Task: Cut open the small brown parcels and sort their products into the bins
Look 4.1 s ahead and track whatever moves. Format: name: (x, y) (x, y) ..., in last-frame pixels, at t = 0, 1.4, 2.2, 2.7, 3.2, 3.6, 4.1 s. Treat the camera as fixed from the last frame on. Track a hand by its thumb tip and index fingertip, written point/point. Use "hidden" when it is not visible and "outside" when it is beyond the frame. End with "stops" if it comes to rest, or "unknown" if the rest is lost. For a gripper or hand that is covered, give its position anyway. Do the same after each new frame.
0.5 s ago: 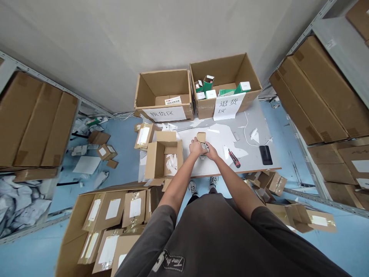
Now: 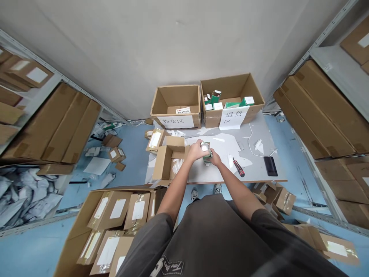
light green tumbler: (205, 149) (201, 143) (203, 140) (201, 141) (201, 139) stops
left hand: (206, 152)/(204, 143) (199, 134)/(198, 120) (201, 143)/(197, 126) (203, 147)/(201, 132) (204, 144)/(194, 125) (202, 144)/(197, 125) (200, 142)/(200, 127)
right hand: (206, 159)/(207, 149) (200, 157)/(199, 148) (201, 154)/(202, 148) (200, 157)/(200, 148) (198, 157)/(204, 144) stops

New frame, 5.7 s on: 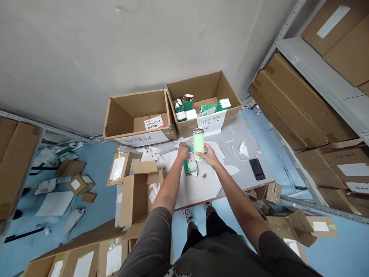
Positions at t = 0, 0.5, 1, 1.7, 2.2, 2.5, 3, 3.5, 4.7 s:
light green tumbler: (199, 144) (191, 160) (190, 168) (191, 169) (191, 174) (190, 175) (191, 174) (190, 174) hidden
green and white product box: (191, 162) (189, 170) (189, 173) (191, 174) (191, 176) (191, 176) (192, 174) stops
left hand: (192, 156)/(190, 149) (188, 176)/(191, 172) (185, 183)/(189, 182) (186, 178)/(184, 165) (189, 180)/(192, 167) (189, 182)/(190, 171) (191, 180)/(190, 172) (185, 174)/(181, 163) (189, 180)/(191, 177)
right hand: (195, 153)/(199, 145) (186, 170)/(191, 158) (185, 176)/(189, 166) (189, 175)/(192, 168) (190, 180)/(192, 163) (190, 182)/(190, 167) (192, 182)/(190, 169) (191, 182)/(191, 167) (191, 181)/(191, 165)

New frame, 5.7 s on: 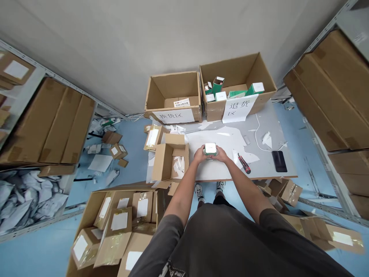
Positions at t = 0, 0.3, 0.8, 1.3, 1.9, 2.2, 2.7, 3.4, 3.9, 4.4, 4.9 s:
green and white product box: (210, 151) (214, 137) (233, 81) (224, 80) (233, 79) stops
open carton with packing paper: (172, 162) (172, 162) (172, 162) (172, 162) (172, 162) (172, 162) (172, 165) (180, 165) (216, 162) outside (353, 242)
left hand: (211, 157)/(208, 146) (212, 147)/(209, 132) (236, 89)/(234, 70) (233, 74)/(229, 57) (201, 90)/(195, 72) (166, 125)/(155, 110) (167, 179)/(161, 165) (177, 189)/(175, 184) (204, 185)/(203, 182) (337, 239)/(335, 229) (329, 215)/(329, 203)
right hand: (211, 157)/(212, 148) (213, 147)/(214, 135) (235, 92)/(239, 77) (230, 79)/(233, 61) (222, 84)/(224, 64) (192, 111)/(190, 91) (174, 171)/(170, 156) (189, 189)/(188, 184) (218, 191)/(218, 188) (345, 257)/(348, 252) (364, 243)/outside

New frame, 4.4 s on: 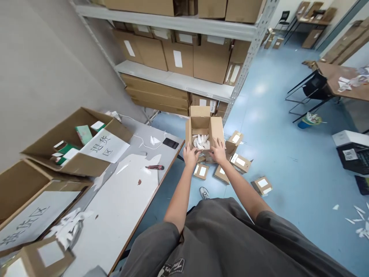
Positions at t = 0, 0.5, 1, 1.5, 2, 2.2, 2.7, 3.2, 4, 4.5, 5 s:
open carton with packing paper: (202, 134) (210, 144) hidden hidden hidden hidden hidden hidden hidden hidden hidden
small brown taped parcel: outside outside outside outside outside outside outside outside outside (109, 216) (119, 214)
left hand: (199, 152)/(197, 149) (188, 147)/(184, 142) (136, 203)/(121, 202) outside outside outside outside outside outside (113, 234)/(108, 229) (122, 232)/(110, 228)
right hand: (210, 153)/(209, 150) (210, 140)/(209, 132) (159, 165)/(153, 156) outside outside outside outside outside (78, 262)/(61, 262) (128, 205)/(122, 203) (137, 205)/(130, 197)

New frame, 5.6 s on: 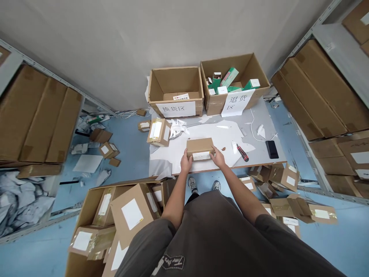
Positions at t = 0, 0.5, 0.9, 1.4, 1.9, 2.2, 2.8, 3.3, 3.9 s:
left hand: (191, 157)/(185, 148) (194, 153)/(190, 145) (192, 158)/(190, 148) (188, 151)/(185, 145) (191, 152)/(186, 144) (190, 155)/(187, 148) (189, 147)/(183, 140) (190, 155)/(190, 145) (193, 153)/(190, 144)
right hand: (211, 154)/(212, 145) (209, 147)/(209, 141) (211, 157)/(211, 145) (212, 147)/(210, 141) (207, 150)/(208, 142) (209, 152)/(208, 145) (209, 144)/(210, 136) (210, 150)/(208, 140) (210, 148)/(210, 139)

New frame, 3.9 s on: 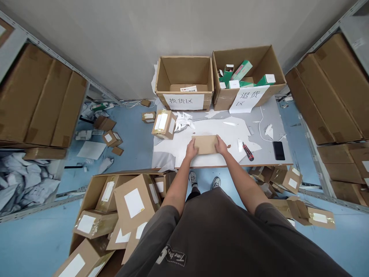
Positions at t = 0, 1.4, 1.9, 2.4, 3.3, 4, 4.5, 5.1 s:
red and black utility knife: (248, 152) (248, 152) (248, 152) (248, 148) (244, 142) (204, 137) (197, 142) (202, 144)
left hand: (197, 148)/(195, 138) (201, 155)/(196, 153) (197, 155)/(191, 149) (205, 157)/(205, 147) (208, 157)/(203, 146) (197, 144)/(195, 135) (196, 147)/(192, 140) (195, 146)/(192, 138)
right hand: (216, 144)/(216, 135) (207, 136)/(202, 130) (223, 141)/(221, 133) (250, 151)/(252, 144) (240, 146)/(244, 143) (205, 141)/(204, 134) (200, 145)/(196, 139) (204, 149)/(199, 142)

